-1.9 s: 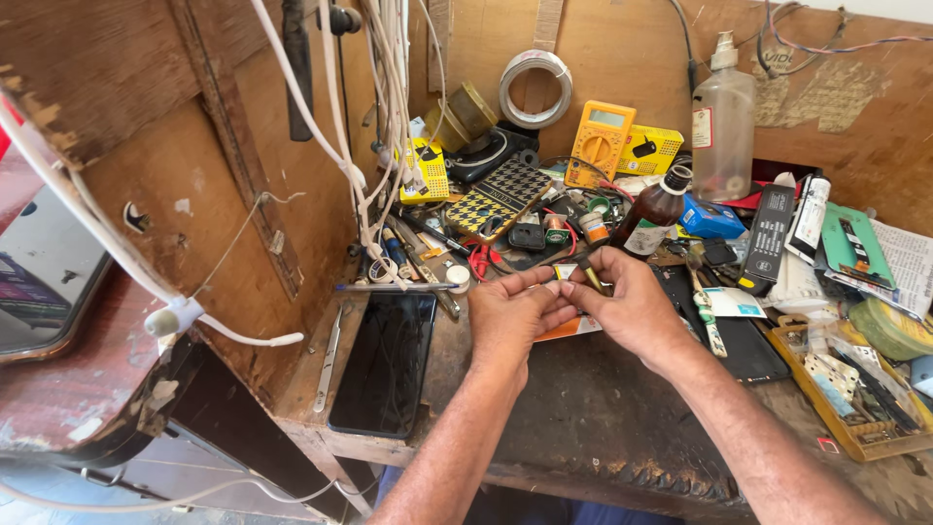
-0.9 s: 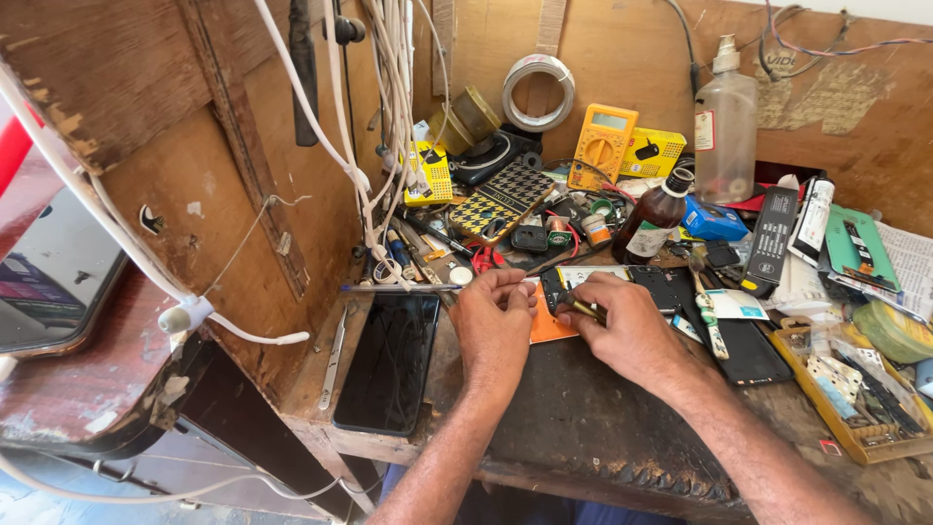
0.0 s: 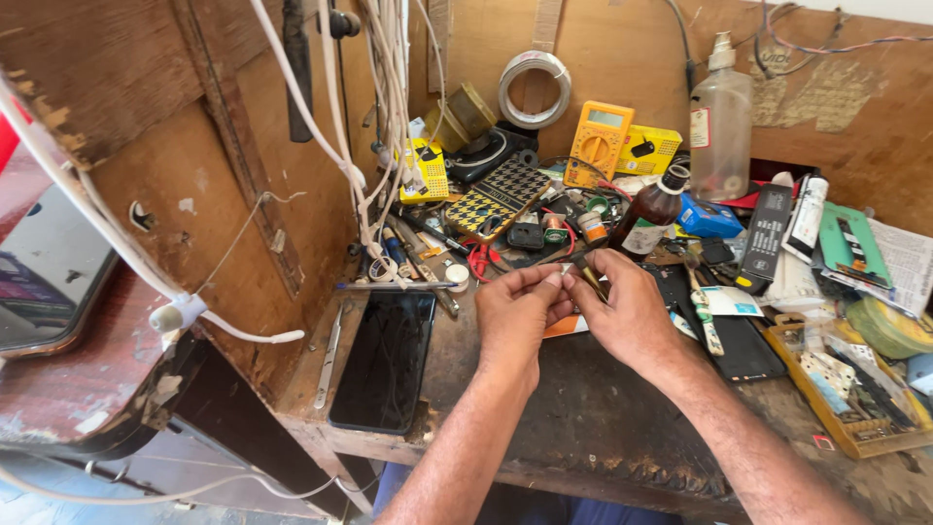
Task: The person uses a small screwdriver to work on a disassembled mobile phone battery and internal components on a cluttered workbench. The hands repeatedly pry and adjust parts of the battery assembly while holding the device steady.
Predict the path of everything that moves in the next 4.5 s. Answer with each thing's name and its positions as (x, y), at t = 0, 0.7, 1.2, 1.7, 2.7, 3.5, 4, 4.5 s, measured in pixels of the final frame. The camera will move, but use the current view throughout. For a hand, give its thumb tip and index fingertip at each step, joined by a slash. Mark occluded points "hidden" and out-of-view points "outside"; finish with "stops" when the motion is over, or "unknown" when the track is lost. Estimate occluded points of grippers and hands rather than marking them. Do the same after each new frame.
small brass screwdriver with black cap: (593, 283) (620, 277) (640, 286) (624, 255) (617, 259) stops
left hand: (555, 276)/(561, 270) (571, 269)/(563, 259) (558, 269)/(539, 260) (542, 267)/(520, 261) stops
right hand: (571, 279)/(586, 271) (592, 269)/(601, 275) (631, 248)/(613, 243) (626, 249)/(640, 231) (614, 258)/(643, 225) (612, 260)/(640, 230) (598, 263)/(638, 249) (600, 258)/(625, 236)

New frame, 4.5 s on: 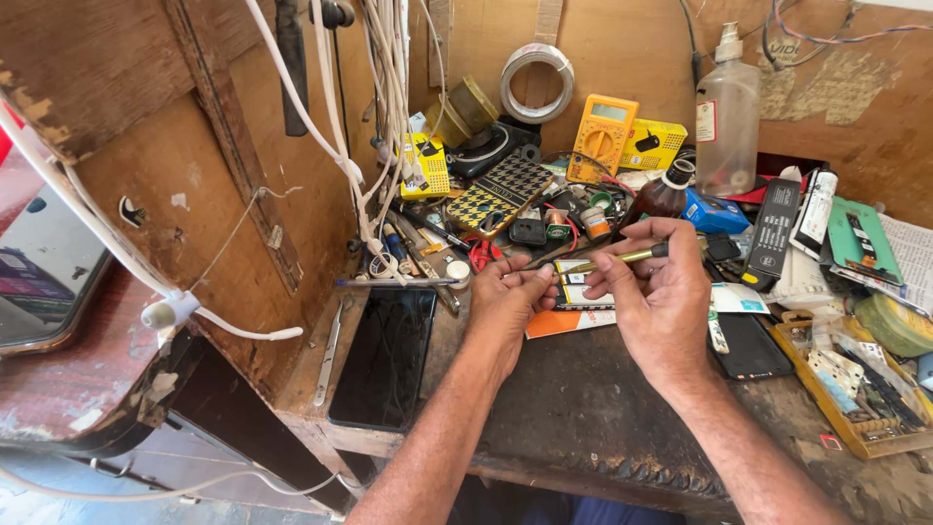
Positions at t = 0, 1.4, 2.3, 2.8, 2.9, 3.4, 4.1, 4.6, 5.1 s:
small brass screwdriver with black cap: (618, 260) (608, 284) (611, 280) (607, 279) (607, 280) (608, 281) (605, 278) (581, 271) (577, 254)
left hand: (547, 269)/(529, 258) (546, 290)/(525, 259) (539, 282)/(523, 259) (538, 282)/(523, 259) (538, 282)/(523, 260) (537, 282)/(522, 259) (538, 283)/(524, 260) (535, 284)/(524, 261) (561, 319)/(535, 249)
right hand: (604, 255)/(629, 233) (605, 277)/(623, 257) (611, 264)/(636, 240) (616, 255)/(636, 247) (614, 256)/(634, 248) (615, 257)/(637, 250) (607, 254)/(633, 241) (568, 261)/(584, 242) (558, 269)/(565, 239)

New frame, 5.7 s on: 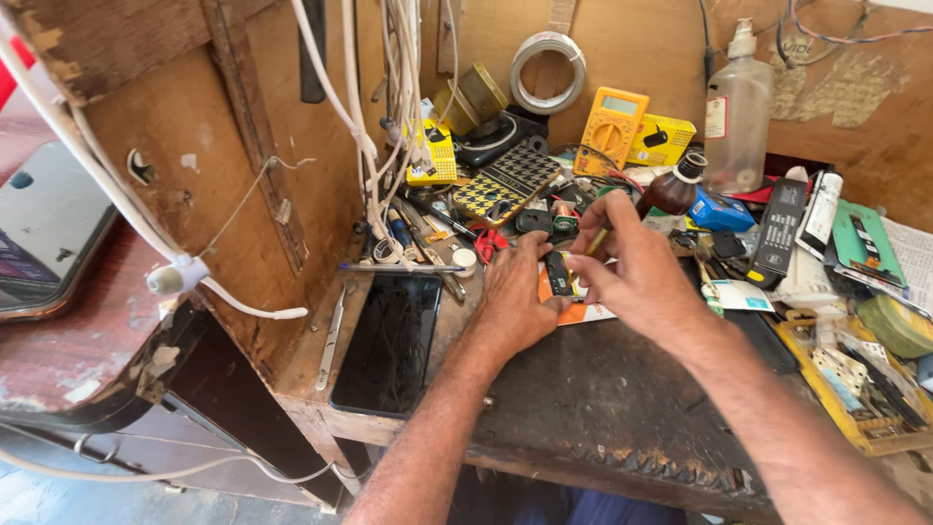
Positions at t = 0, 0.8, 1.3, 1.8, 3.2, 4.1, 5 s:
small brass screwdriver with black cap: (595, 245) (594, 243) (586, 244) (593, 245) (599, 240) (686, 252) (766, 380)
left hand: (569, 303)/(543, 233) (570, 302)/(542, 237) (569, 301)/(543, 237) (568, 306)/(544, 238) (566, 303)/(541, 238) (576, 309)/(542, 235) (586, 314)/(565, 243)
right hand: (568, 258)/(586, 229) (574, 264)/(585, 234) (559, 256)/(584, 228) (567, 260)/(586, 230) (575, 255)/(601, 231) (685, 249)/(708, 206) (716, 392)/(738, 386)

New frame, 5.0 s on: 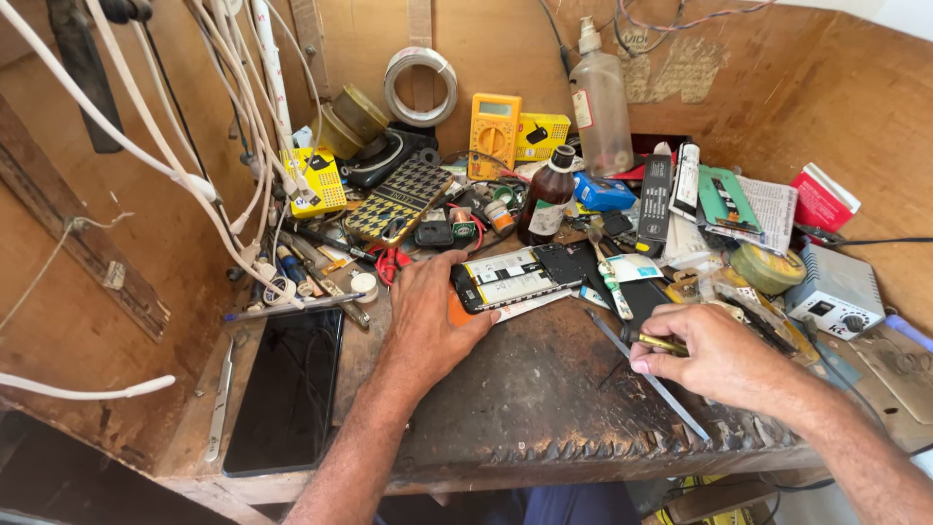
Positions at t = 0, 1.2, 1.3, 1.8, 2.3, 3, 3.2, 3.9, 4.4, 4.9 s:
small brass screwdriver with black cap: (665, 346) (503, 255) (498, 257) (487, 263) (480, 266) (479, 268) (485, 263) (489, 241) (475, 264) (473, 265)
left hand: (493, 319)/(460, 253) (487, 316)/(442, 254) (486, 313)/(443, 252) (481, 312)/(442, 249) (479, 310)/(441, 250) (483, 314)/(434, 247) stops
right hand: (625, 367)/(644, 356) (481, 261)/(496, 252) (480, 265)/(489, 261) (473, 270)/(479, 263) (465, 277)/(471, 267) (462, 279)/(469, 270) (465, 272)/(467, 261) (473, 253)/(469, 247) (460, 279)/(463, 266) (460, 274)/(468, 265)

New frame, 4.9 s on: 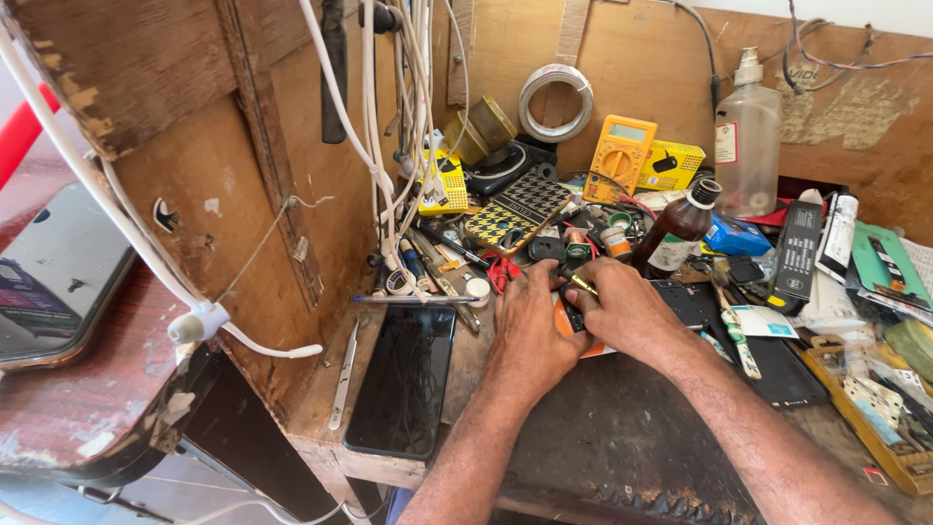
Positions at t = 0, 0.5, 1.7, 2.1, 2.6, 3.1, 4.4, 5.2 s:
small brass screwdriver with black cap: (586, 287) (606, 276) (657, 271) (650, 278) (651, 284) stops
left hand: (592, 335)/(552, 261) (578, 274)/(591, 268) (572, 285)/(571, 285) (570, 286)/(560, 285) stops
right hand: (571, 294)/(579, 286) (586, 281)/(594, 279) (649, 264)/(646, 255) (667, 268)/(691, 242) (662, 278)/(686, 249) (660, 280)/(684, 252) (661, 282)/(686, 257) (642, 284)/(676, 270)

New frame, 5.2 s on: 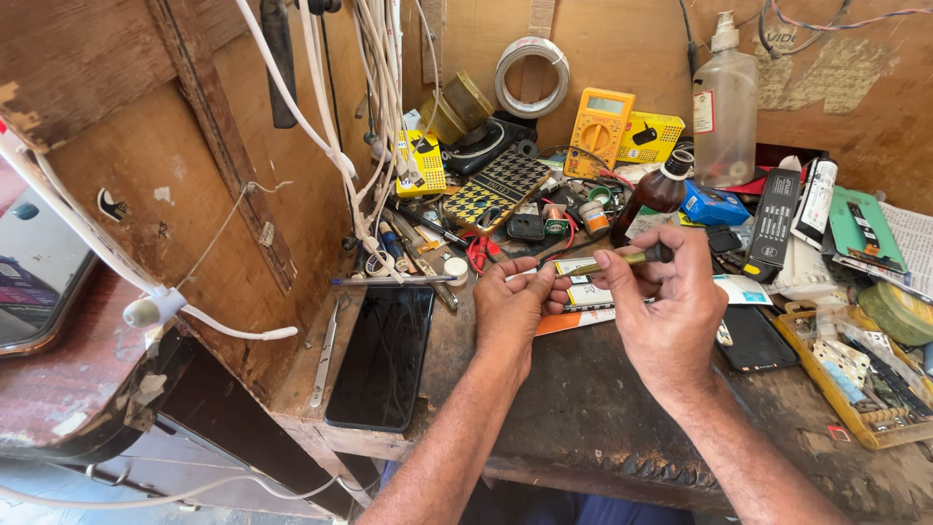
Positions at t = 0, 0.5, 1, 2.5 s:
small brass screwdriver with black cap: (612, 262) (617, 253) (630, 256) (593, 250)
left hand: (546, 265)/(535, 260) (548, 266)/(537, 263) (528, 253)/(542, 267) (560, 308)/(518, 255)
right hand: (606, 258)/(638, 242) (606, 245)/(630, 225) (626, 240)/(651, 224) (591, 238)/(613, 208)

